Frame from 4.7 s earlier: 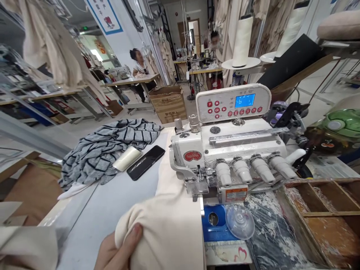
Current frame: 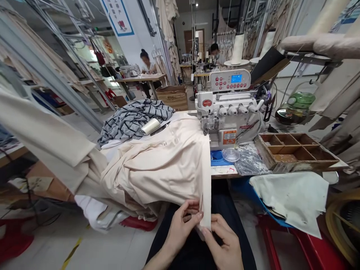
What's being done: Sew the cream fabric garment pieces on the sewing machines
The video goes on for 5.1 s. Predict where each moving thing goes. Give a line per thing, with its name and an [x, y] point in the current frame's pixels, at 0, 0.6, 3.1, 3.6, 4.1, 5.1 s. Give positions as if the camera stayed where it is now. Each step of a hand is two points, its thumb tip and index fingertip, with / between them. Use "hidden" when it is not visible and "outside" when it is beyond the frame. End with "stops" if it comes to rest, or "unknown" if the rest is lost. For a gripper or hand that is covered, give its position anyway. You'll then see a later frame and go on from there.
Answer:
cream fabric garment: [157, 165] [167, 177] [173, 119] [173, 122] [161, 131] [186, 97]
left hand: [203, 212]/[201, 207] [200, 251]/[208, 252] [195, 113]/[198, 112] [204, 127]/[204, 128] [196, 131]/[202, 128] unknown
right hand: [202, 227]/[195, 228] [208, 244]/[203, 238] unknown

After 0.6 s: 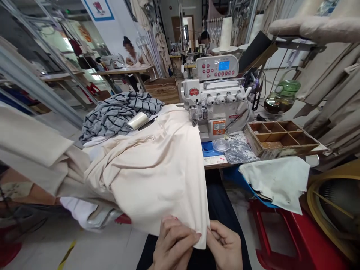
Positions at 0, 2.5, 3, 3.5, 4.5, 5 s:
cream fabric garment: [155, 169] [157, 108] [159, 113] [147, 122] [171, 85] [142, 111]
left hand: [190, 236]/[197, 237] [182, 101]/[186, 101] [192, 117]/[193, 118] [184, 122]/[190, 118] unknown

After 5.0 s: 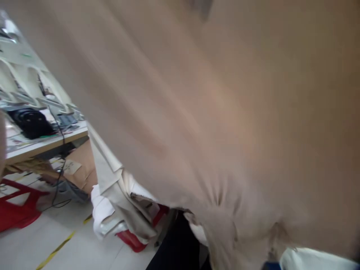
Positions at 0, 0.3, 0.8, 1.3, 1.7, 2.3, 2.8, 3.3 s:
cream fabric garment: [193, 158] [173, 171] [177, 166] [180, 164] [179, 164] [182, 165] [183, 166] [196, 163]

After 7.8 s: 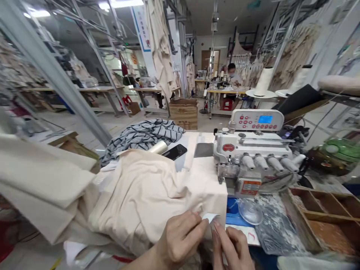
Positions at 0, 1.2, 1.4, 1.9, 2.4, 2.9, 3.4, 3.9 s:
cream fabric garment: [155, 199] [156, 197] [156, 197] [156, 197] [156, 197] [156, 190] [155, 190] [153, 192]
small white label: [209, 218] [218, 229] [219, 229] [215, 231] [222, 205] [223, 184] [223, 183] hidden
left hand: [204, 225]/[214, 223] [214, 235]/[217, 230] [215, 235]/[219, 230] [216, 226]/[215, 235] [217, 199]/[221, 205] [219, 180]/[216, 177] [212, 191]/[223, 187] [195, 172]/[200, 163]
right hand: [217, 236]/[210, 225] [219, 231]/[216, 235] [221, 232]/[218, 236] [218, 231]/[216, 237] [225, 209]/[222, 214] [236, 198]/[224, 185] [236, 198]/[227, 183] [231, 227]/[238, 216]

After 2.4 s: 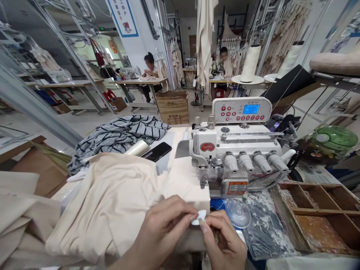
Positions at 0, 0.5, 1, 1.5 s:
small white label: [199, 218] [203, 190] [202, 189] hidden
left hand: [193, 212]/[197, 219] [198, 185]/[195, 182] [189, 200]/[202, 195] [170, 178]/[176, 166]
right hand: [204, 220]/[199, 228] [219, 204]/[204, 191] [219, 203]/[205, 190] [215, 237]/[221, 223]

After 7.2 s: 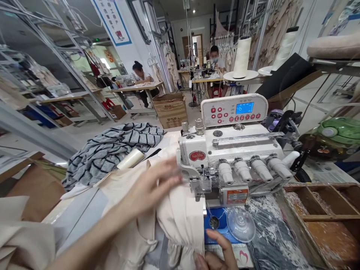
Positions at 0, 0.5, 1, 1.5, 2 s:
cream fabric garment: [146, 206] [134, 194] [135, 196] [133, 192] [131, 185]
left hand: [182, 177]/[186, 169] [178, 197]/[192, 197] [185, 212]/[197, 210] [182, 212]/[192, 214] [184, 189]/[192, 192]

